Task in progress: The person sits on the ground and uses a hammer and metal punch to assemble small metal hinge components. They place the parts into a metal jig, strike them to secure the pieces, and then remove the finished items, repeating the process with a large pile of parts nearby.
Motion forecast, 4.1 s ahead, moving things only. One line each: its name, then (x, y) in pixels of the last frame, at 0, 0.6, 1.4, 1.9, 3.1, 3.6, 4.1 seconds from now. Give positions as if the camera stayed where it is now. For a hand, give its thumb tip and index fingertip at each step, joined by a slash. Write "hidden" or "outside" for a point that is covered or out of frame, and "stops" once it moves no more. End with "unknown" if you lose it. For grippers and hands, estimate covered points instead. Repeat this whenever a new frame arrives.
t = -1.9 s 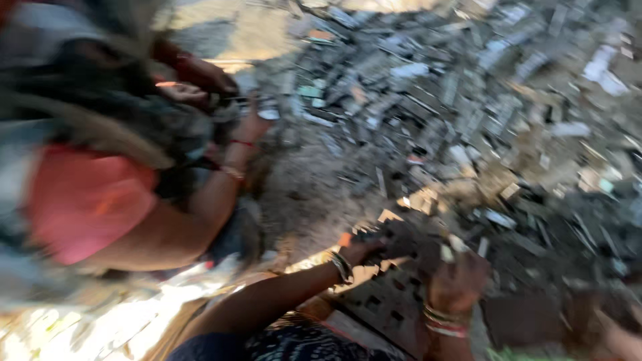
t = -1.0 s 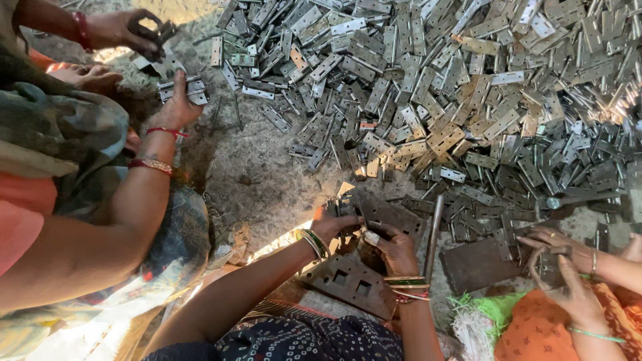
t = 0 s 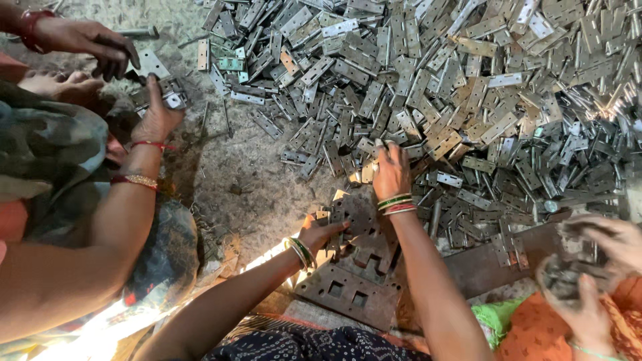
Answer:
steel striking rod: (433, 229) (433, 229) (433, 229) (433, 229) (433, 229) (433, 229) (437, 287)
left hand: (347, 226)/(337, 223) (345, 227)/(335, 224) (345, 230)/(342, 231) (342, 227)/(346, 232) (342, 226)/(340, 227) (340, 224)/(342, 226) (365, 227)/(361, 213)
right hand: (381, 166)/(380, 147) (378, 236)/(381, 217) (374, 196)/(377, 183) (367, 197)/(368, 193) (379, 244)/(382, 226) (389, 236)/(392, 224) (414, 280)/(439, 266)

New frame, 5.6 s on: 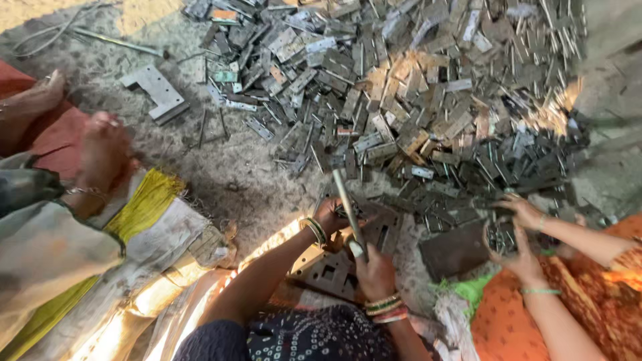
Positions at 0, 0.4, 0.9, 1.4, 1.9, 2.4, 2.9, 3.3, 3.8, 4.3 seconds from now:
steel striking rod: (350, 215) (352, 219) (440, 205) (407, 200) (424, 196) (415, 208) (391, 208) (387, 203) (360, 207) (372, 210)
left hand: (363, 221)/(359, 209) (361, 220)/(357, 209) (368, 211)/(365, 184) (369, 212)/(368, 201) (371, 216)/(364, 207) (372, 217)/(362, 205) (372, 215)/(367, 205) stops
right hand: (351, 248)/(356, 248) (355, 251)/(363, 251) (418, 240)/(422, 229) (389, 235)/(388, 237) (397, 237)/(397, 229) (387, 236)/(394, 231) (373, 235)/(382, 236) (371, 234)/(381, 237) (364, 242)/(372, 239) (369, 244)/(373, 249)

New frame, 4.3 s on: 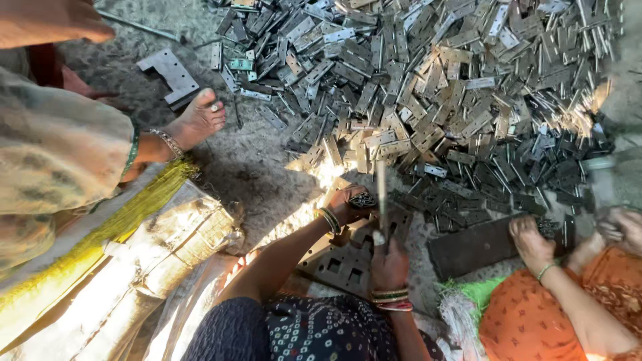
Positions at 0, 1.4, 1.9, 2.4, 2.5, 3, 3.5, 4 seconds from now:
steel striking rod: (382, 207) (427, 261) (426, 257) (425, 254) (424, 260) (416, 238) hidden hidden
bunch of metal hinges: (361, 201) (143, 349) outside hidden hidden hidden hidden hidden
left hand: (378, 213)/(375, 197) (157, 336)/(162, 331) outside unknown
right hand: (378, 240)/(381, 245) (408, 276)/(419, 274) (352, 234)/(361, 227) (370, 241)/(374, 234) (381, 249)/(384, 239) (392, 269)/(403, 269) (397, 166)/(407, 154) (395, 147)/(402, 137)

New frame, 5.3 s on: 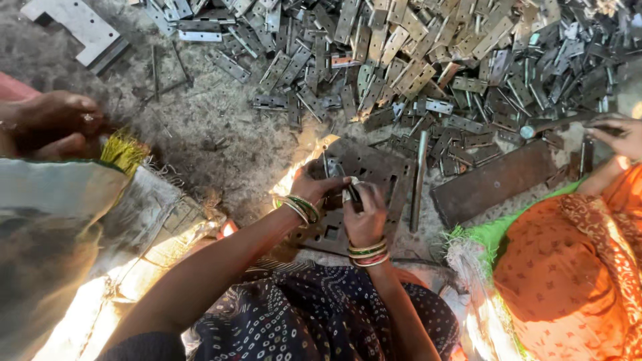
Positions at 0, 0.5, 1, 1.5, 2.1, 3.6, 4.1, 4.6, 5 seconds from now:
bunch of metal hinges: (334, 174) (332, 180) (334, 181) (332, 180) (320, 168) stops
left hand: (344, 179)/(329, 164) (347, 192)/(336, 176) (342, 190)/(337, 177) (334, 179)/(331, 170) (332, 176)/(327, 169) (332, 175)/(310, 160) (333, 173)/(305, 159) (333, 171)/(306, 156) (329, 172)/(313, 160)
right hand: (350, 194)/(356, 182) (357, 200)/(355, 193) (361, 201)/(359, 194) (364, 198)/(359, 190) (387, 123)/(379, 109) (362, 99)/(378, 85) (399, 126)/(407, 107) (368, 176)/(370, 158) (396, 168)/(401, 155)

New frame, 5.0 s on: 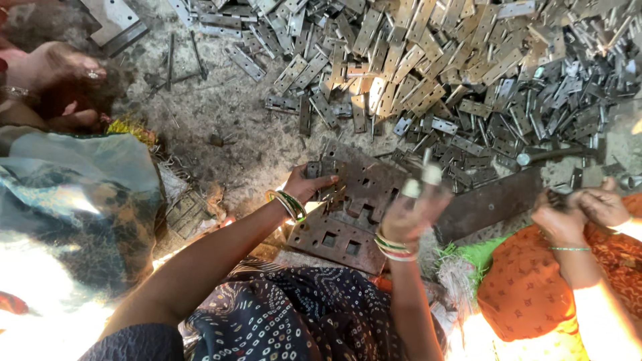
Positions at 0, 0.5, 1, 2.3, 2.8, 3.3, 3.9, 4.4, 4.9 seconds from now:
bunch of metal hinges: (320, 173) (320, 177) (322, 166) (328, 158) (327, 158) (325, 157) (336, 174) stops
left hand: (333, 180)/(317, 166) (336, 176)/(333, 160) (338, 168)/(335, 157) (345, 164)/(323, 152) (355, 153)/(330, 161) (357, 162)/(332, 153) (354, 187)/(346, 166) (346, 190)/(336, 186) (344, 182)/(335, 178)
right hand: (401, 183)/(408, 171) (352, 195)/(366, 181) (348, 181)/(354, 178) (381, 154)/(391, 142) unknown

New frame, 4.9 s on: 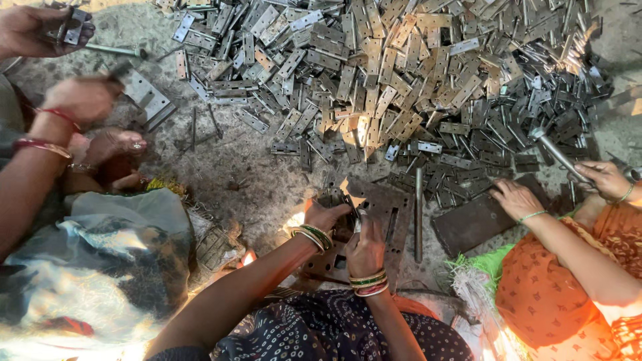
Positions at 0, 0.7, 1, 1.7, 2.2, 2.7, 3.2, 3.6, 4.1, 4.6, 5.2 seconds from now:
bunch of metal hinges: (339, 204) (339, 204) (339, 207) (318, 205) (317, 206) (322, 210) (324, 203) (325, 203) (323, 209) (325, 211) (327, 206)
left hand: (349, 208)/(341, 206) (348, 207)/(344, 202) (351, 211)/(342, 205) (333, 203)/(316, 202) (333, 206)/(302, 202) (336, 207)/(308, 203) (340, 201)/(317, 200) (335, 206)/(319, 202) (340, 213)/(337, 211) (343, 212)/(320, 201) (341, 209)/(309, 205)
right hand: (359, 232)/(363, 211) (380, 224)/(374, 218) (373, 227)/(368, 215) (352, 159)/(360, 143) (383, 195)/(379, 179) (376, 204)/(379, 194) (376, 201)/(377, 192) (335, 164)/(339, 155) (323, 158)/(327, 149) (386, 188)/(385, 175) (383, 202)/(385, 190)

